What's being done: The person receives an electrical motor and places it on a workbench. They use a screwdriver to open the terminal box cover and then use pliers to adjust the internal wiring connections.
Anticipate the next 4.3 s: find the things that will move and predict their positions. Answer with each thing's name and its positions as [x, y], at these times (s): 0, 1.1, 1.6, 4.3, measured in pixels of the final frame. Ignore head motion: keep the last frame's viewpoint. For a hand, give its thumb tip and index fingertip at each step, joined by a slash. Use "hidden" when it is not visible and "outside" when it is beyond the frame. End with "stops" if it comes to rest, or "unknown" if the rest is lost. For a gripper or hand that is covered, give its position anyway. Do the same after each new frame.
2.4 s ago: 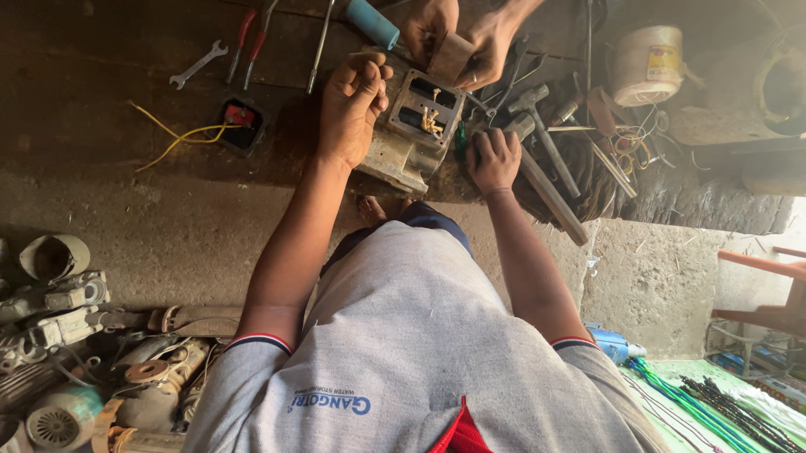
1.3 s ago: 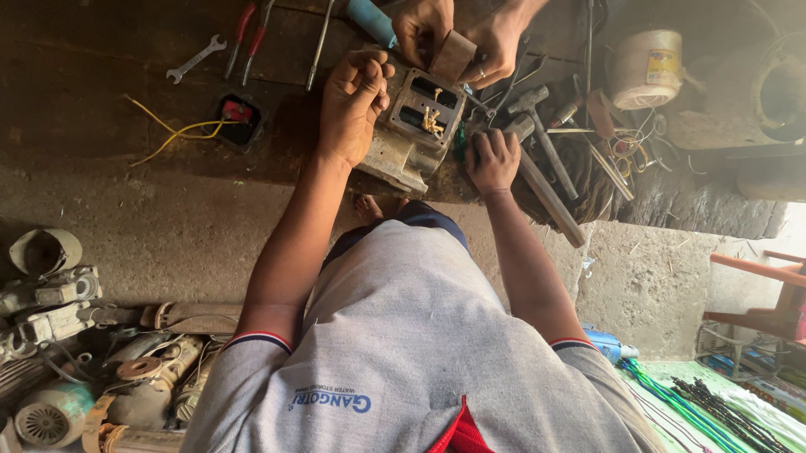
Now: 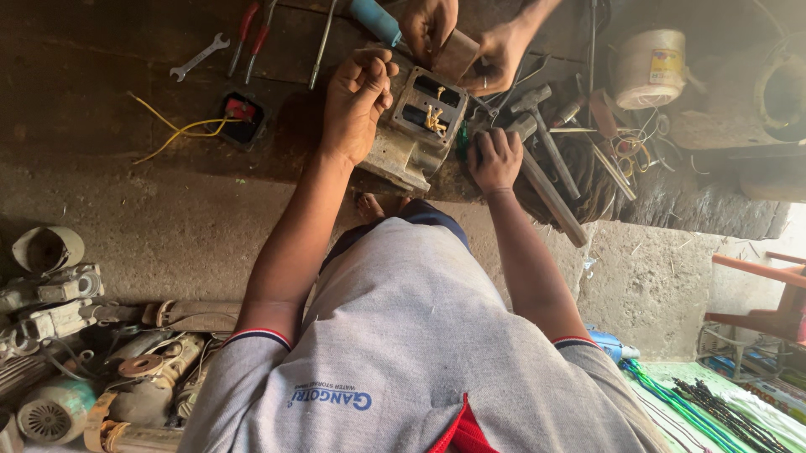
left hand: [378, 67]/[386, 60] [376, 66]/[386, 60] [377, 67]/[386, 59] outside

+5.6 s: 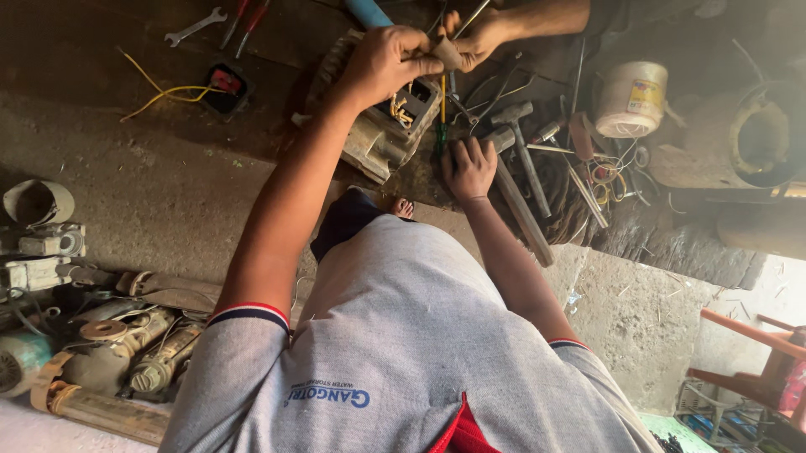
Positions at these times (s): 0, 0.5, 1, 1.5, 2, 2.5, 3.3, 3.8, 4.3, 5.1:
small brown rectangular cover: [445, 53] [426, 48] [426, 46] [429, 43] [428, 45] [429, 44] [426, 43] [425, 43] [426, 43] hidden
left hand: [444, 67]/[433, 55] [426, 56]/[420, 45] [426, 58]/[412, 50] [429, 55]/[414, 47] [428, 55]/[412, 48] [429, 54]/[412, 49] [426, 54]/[409, 47] [424, 54]/[410, 48] [426, 55]/[412, 47] [418, 35]/[403, 31]

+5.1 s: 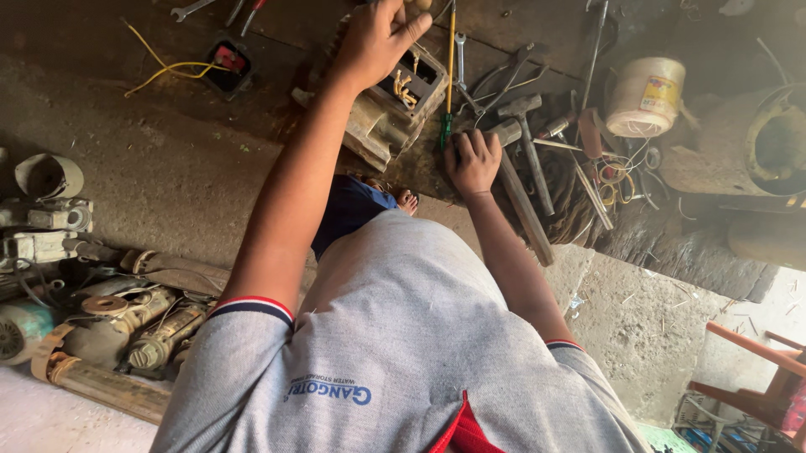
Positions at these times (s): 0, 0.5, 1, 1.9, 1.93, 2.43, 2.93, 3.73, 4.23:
grey metal motor housing: [374, 96] [374, 96] [374, 96] [374, 96] [374, 96] [374, 96] [374, 96] [337, 52] [328, 63]
left hand: [425, 19]/[410, 14] outside unknown
right hand: [451, 141]/[456, 139] [450, 142]/[457, 140] [450, 141]/[457, 141] [527, 62]/[494, 52] [525, 57]/[495, 48] [500, 39]/[503, 29] [503, 15]/[497, 1] [419, 101]/[430, 85] [432, 91]/[444, 81]

